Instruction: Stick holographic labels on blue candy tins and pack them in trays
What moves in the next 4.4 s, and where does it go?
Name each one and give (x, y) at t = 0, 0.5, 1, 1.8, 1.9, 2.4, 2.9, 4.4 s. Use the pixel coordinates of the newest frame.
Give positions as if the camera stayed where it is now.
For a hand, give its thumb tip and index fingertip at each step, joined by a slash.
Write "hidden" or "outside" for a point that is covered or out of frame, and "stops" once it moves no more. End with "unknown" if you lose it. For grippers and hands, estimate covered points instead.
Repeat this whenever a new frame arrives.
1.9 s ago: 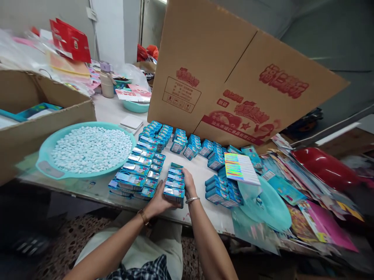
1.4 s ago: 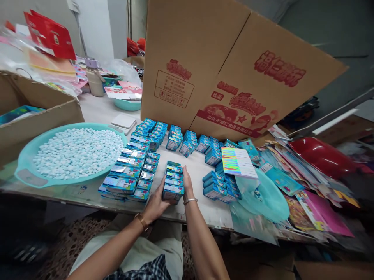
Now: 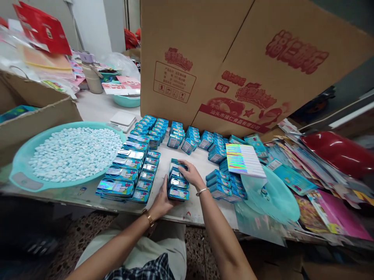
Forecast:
bunch of blue candy tins: (179, 181) (178, 194) (180, 194) (180, 194) (180, 194) (180, 194) (180, 191) hidden
blue cardboard tray: (178, 185) (177, 190) (178, 189) (178, 193) (177, 192) (178, 193) (180, 195) hidden
small stack of blue candy tins: (174, 142) (174, 142) (172, 141) (179, 166) (175, 167) (176, 167) (180, 165) hidden
left hand: (180, 200)/(166, 173) (178, 222)/(164, 181) (170, 178)/(174, 174) (172, 175)/(165, 165) (172, 174)/(169, 164) (172, 175)/(171, 164) (170, 200)/(168, 188) (178, 230)/(177, 207)
right hand: (178, 166)/(178, 162) (177, 165)/(174, 168) (170, 143)/(174, 133) (181, 175)/(174, 157) (173, 176)/(169, 159) (172, 171)/(173, 158) (196, 185)/(188, 178) (227, 175)/(231, 168)

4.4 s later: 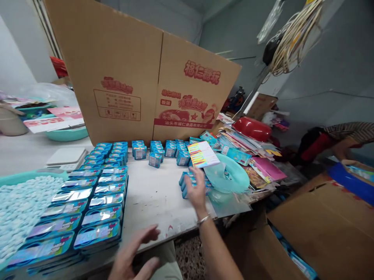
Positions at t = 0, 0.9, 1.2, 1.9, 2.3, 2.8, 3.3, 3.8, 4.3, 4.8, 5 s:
holographic label sheet: (203, 154) (195, 221) (190, 235) (179, 227) (178, 224) (175, 232) (175, 234) (185, 239) (180, 250) (174, 244) (176, 243)
left hand: (152, 255)/(149, 230) (169, 204)/(160, 187) (162, 228)/(152, 207) (158, 225)/(147, 209) (160, 220)/(149, 204) (152, 227)/(154, 214) (154, 237)/(153, 217) (159, 235)/(158, 230) (165, 215)/(166, 221) (166, 209)/(166, 212) (167, 207)/(166, 212)
right hand: (187, 176)/(189, 168) (219, 217)/(216, 218) (211, 230)/(208, 223) (191, 226)/(188, 223) (191, 224)/(187, 220) (205, 214)/(203, 210) (200, 239)/(204, 231) (213, 237)/(212, 229) (209, 220)/(211, 226) (187, 216)/(191, 220) (192, 215)/(197, 220)

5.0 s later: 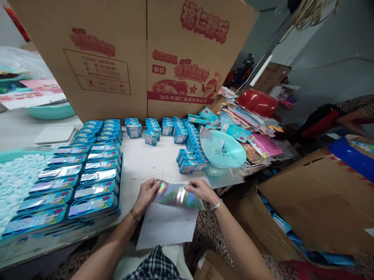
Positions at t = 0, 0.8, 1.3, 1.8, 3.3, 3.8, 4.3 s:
holographic label sheet: (171, 210) (172, 192) (167, 160) stops
row of blue candy tins: (153, 131) (153, 131) (152, 135) (155, 163) (149, 174) stops
small bunch of blue candy tins: (167, 127) (167, 127) (167, 127) (167, 127) (166, 128) (166, 129) (166, 147)
left hand: (162, 181)/(162, 185) (158, 175)/(159, 165) (152, 144)/(151, 143) (156, 175)/(158, 175) unknown
right hand: (187, 187)/(192, 191) (158, 147)/(157, 141) (141, 122)/(146, 125) (142, 145)/(148, 148) (164, 133)/(164, 118) (166, 135)/(161, 117) (172, 154)/(157, 137)

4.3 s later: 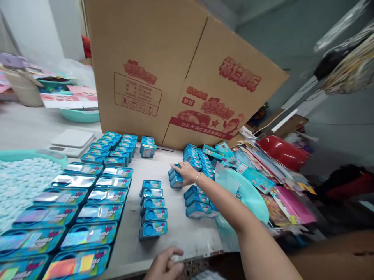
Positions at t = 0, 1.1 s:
small bunch of blue candy tins: (176, 176) (195, 184)
right hand: (182, 188)/(171, 164) (185, 178)/(187, 169)

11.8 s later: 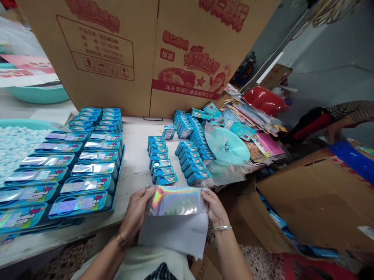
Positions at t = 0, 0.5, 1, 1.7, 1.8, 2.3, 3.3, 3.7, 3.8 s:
holographic label sheet: (176, 215) (173, 217) (168, 216) (166, 228) (162, 230) (159, 231) (153, 235) (153, 234) (152, 232)
left hand: (156, 190)/(157, 198) (153, 195)/(154, 199) (161, 193)/(166, 193) (162, 210)/(167, 212) (161, 207)/(163, 216) (159, 209)/(167, 213) (153, 207)/(160, 203) stops
right hand: (202, 192)/(200, 194) (199, 194)/(199, 198) (186, 195)/(183, 187) (163, 202)/(155, 199) (162, 206)/(154, 202) (161, 214)/(156, 209) (155, 226)/(148, 211) (155, 223)/(147, 216) (154, 224)/(147, 218)

